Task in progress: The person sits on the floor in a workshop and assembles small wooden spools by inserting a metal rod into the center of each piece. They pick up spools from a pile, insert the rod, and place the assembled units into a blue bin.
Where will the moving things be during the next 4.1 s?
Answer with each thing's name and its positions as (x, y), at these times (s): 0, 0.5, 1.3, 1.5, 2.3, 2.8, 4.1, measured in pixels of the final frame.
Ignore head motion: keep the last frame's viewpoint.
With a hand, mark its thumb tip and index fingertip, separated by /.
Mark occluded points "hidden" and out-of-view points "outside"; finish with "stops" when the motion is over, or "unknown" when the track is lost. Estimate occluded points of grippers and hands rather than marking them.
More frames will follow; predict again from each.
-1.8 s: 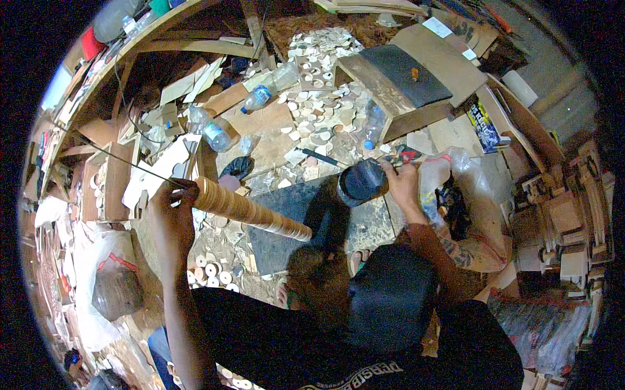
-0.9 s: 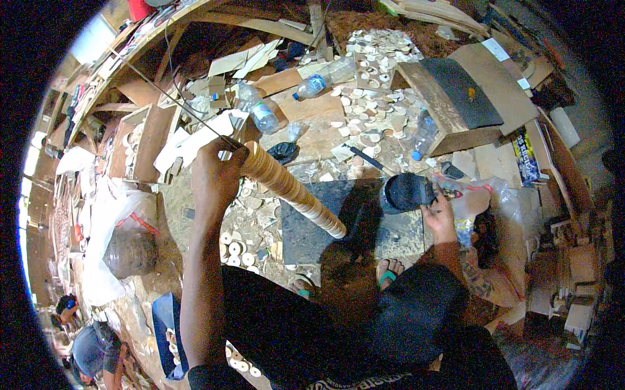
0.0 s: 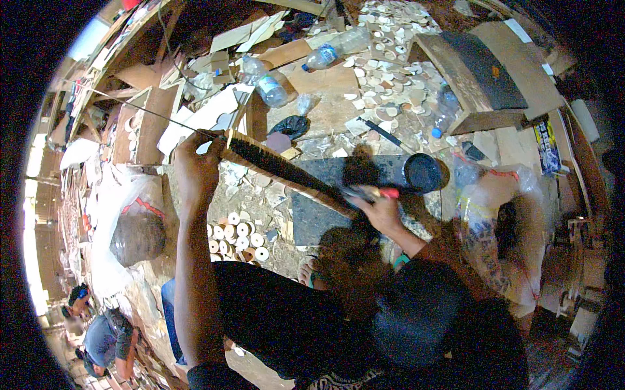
wide paintbrush with red-tipped handle: (367, 193) (381, 210) (335, 167) (382, 211) (434, 189) (443, 164) (376, 202)
left hand: (217, 142)/(219, 136) (213, 145)/(211, 146) (217, 137)/(211, 142) (213, 143)/(209, 149) (209, 145)/(207, 152) (216, 139)/(213, 150) (219, 136)/(215, 147)
right hand: (353, 199)/(355, 189) (366, 207)/(368, 200) (325, 187)/(331, 174) (369, 212)/(371, 203) (419, 193)/(423, 187) (437, 161)/(445, 166) (363, 208)/(366, 197)

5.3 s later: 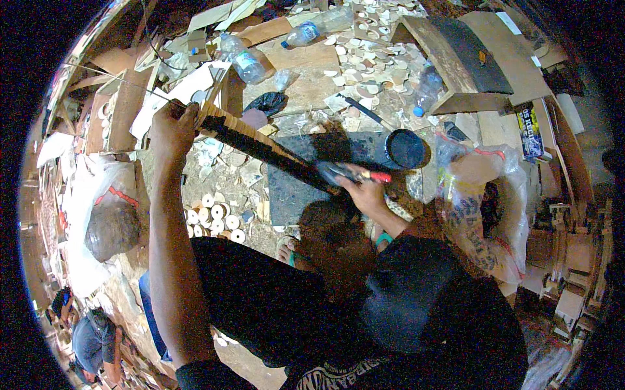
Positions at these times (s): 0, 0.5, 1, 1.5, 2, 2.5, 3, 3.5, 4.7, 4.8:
wide paintbrush with red-tipped handle: (350, 173) (354, 181) (358, 187) (356, 189) (356, 181) (376, 178) (372, 176) (337, 148) (344, 163) (347, 161)
left hand: (194, 107)/(188, 121) (192, 109)/(188, 124) (187, 119)/(181, 125) (186, 124)/(180, 126) (186, 123)/(181, 127) (188, 117)/(184, 128) (185, 122)/(183, 125) (195, 109)/(189, 121) (201, 115)/(191, 123) (204, 111)/(194, 119)
right hand: (339, 180)/(342, 168) (345, 186)/(348, 176) (349, 193)/(350, 182) (348, 194)/(349, 184) (346, 186)/(348, 178) (362, 181)/(366, 175) (359, 178)/(362, 174) (325, 162)/(326, 150) (327, 168)/(331, 157) (329, 169)/(333, 156)

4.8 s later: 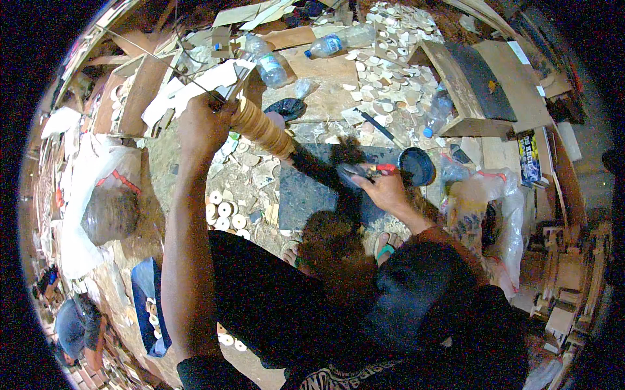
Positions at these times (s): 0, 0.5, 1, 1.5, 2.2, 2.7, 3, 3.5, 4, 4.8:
stack of wooden discs on a metal rod: (283, 146) (279, 147) (281, 146) (282, 142) (289, 145) (291, 141) (298, 140) (297, 142) (294, 138) (294, 136)
wide paintbrush with red-tipped handle: (363, 172) (358, 177) (368, 178) (368, 178) (411, 179) (436, 159) (398, 132) (354, 142) (358, 151) (356, 162)
left hand: (237, 103)/(224, 110) (226, 110)/(217, 118) (229, 107)/(226, 106) (235, 104)/(229, 106) (233, 104)/(230, 105) (238, 98)/(231, 102) (247, 91)/(239, 98) stops
right hand: (347, 177)/(350, 166) (345, 180)/(349, 168) (358, 180)/(366, 173) (350, 178)/(355, 167) (398, 180)/(402, 177) (433, 156)/(437, 159) (398, 137)/(399, 132) (344, 153)/(347, 142) (343, 160)/(349, 146) (341, 167)/(346, 153)

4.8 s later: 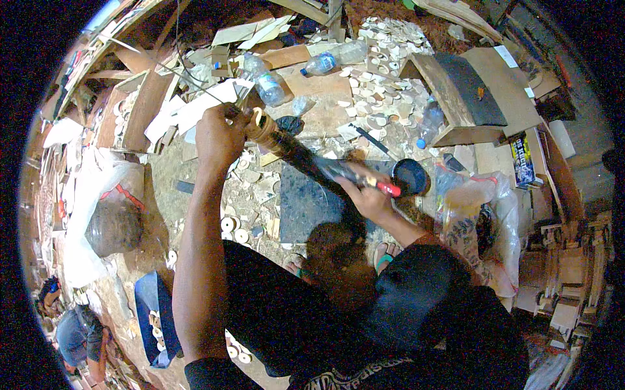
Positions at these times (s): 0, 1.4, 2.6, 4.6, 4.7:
wide paintbrush with red-tipped handle: (352, 175) (440, 161) (359, 169) (360, 182) (361, 183)
left hand: (250, 114)/(239, 119) (250, 117)/(246, 116) (259, 109)/(250, 112) (251, 108)/(245, 110) (250, 108)/(243, 111)
right hand: (338, 180)/(342, 167) (431, 156)/(434, 155) (344, 177)/(350, 165) (341, 178)/(348, 165) (343, 185)/(349, 172)

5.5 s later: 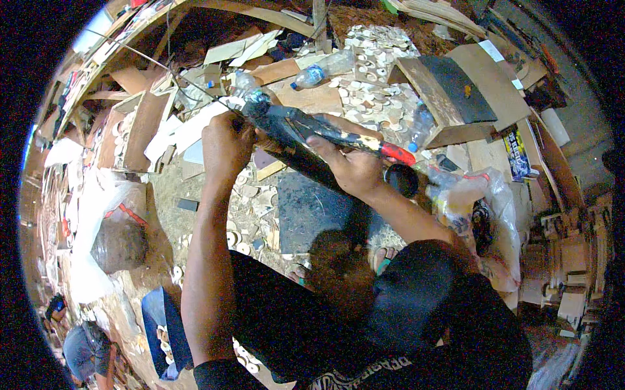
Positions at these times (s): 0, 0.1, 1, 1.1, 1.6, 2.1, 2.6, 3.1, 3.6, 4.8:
stack of wooden discs on a metal rod: (300, 161) (300, 163) (301, 160) (305, 158) (302, 154) (303, 153) (304, 155) (314, 158) (303, 152) (318, 158)
wide paintbrush with red-tipped handle: (327, 135) (336, 153) (421, 173) (425, 171) (365, 159) (366, 158) (361, 143) (351, 121) (355, 150) (363, 120)
left hand: (253, 122)/(245, 128) (251, 125)/(242, 134) (250, 122)/(243, 127) (256, 119)/(250, 122) (260, 119)/(254, 123) (258, 118)/(250, 124) (257, 117)/(258, 116) (261, 116)/(260, 114) (262, 116)/(262, 119) (292, 118)/(265, 123)
right hand: (314, 147)/(319, 132) (322, 162)/(328, 146) (421, 166)/(425, 175) (423, 164)/(426, 169) (356, 159)/(361, 148) (354, 153)/(358, 146) (352, 140)/(357, 132) (348, 131)/(347, 126) (344, 150)/(351, 138) (354, 130)/(357, 120)

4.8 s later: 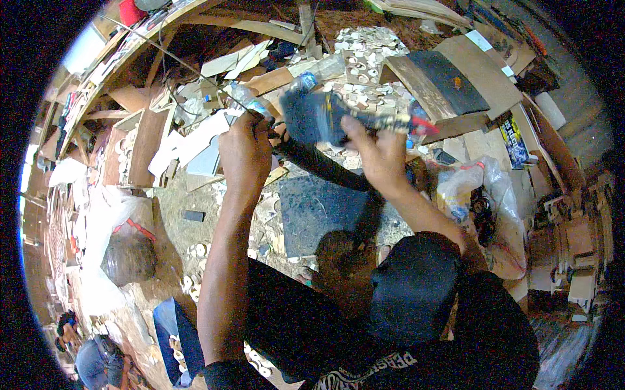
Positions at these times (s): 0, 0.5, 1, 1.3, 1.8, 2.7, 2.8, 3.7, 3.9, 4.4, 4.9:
stack of wooden discs on a metal rod: (312, 161) (306, 157) (308, 157) (312, 156) (314, 156) (301, 147) (296, 145) (315, 153) (332, 159) (335, 148) (328, 148)
wide paintbrush with red-tipped handle: (352, 121) (357, 153) (360, 147) (359, 128) (349, 140) (353, 144) (356, 144) (367, 136) (351, 107) (338, 57) (331, 69)
left hand: (285, 125)/(260, 131) (259, 120)/(252, 126) (258, 125)/(255, 128) (260, 122)/(256, 124) (261, 119)/(258, 122) (263, 124)/(263, 123) (264, 125)/(264, 121) (267, 126)/(265, 124) (262, 119)/(263, 113) (265, 104)/(259, 104) (258, 103)/(255, 99)
right hand: (343, 131)/(346, 121) (344, 153)/(347, 146) (348, 151)/(352, 150) (348, 137)/(352, 132) (339, 144)/(348, 128) (345, 144)/(348, 129) (345, 146)/(348, 133) (360, 133)/(361, 130) (333, 112)/(341, 104) (320, 66)/(351, 74) (321, 76)/(339, 83)

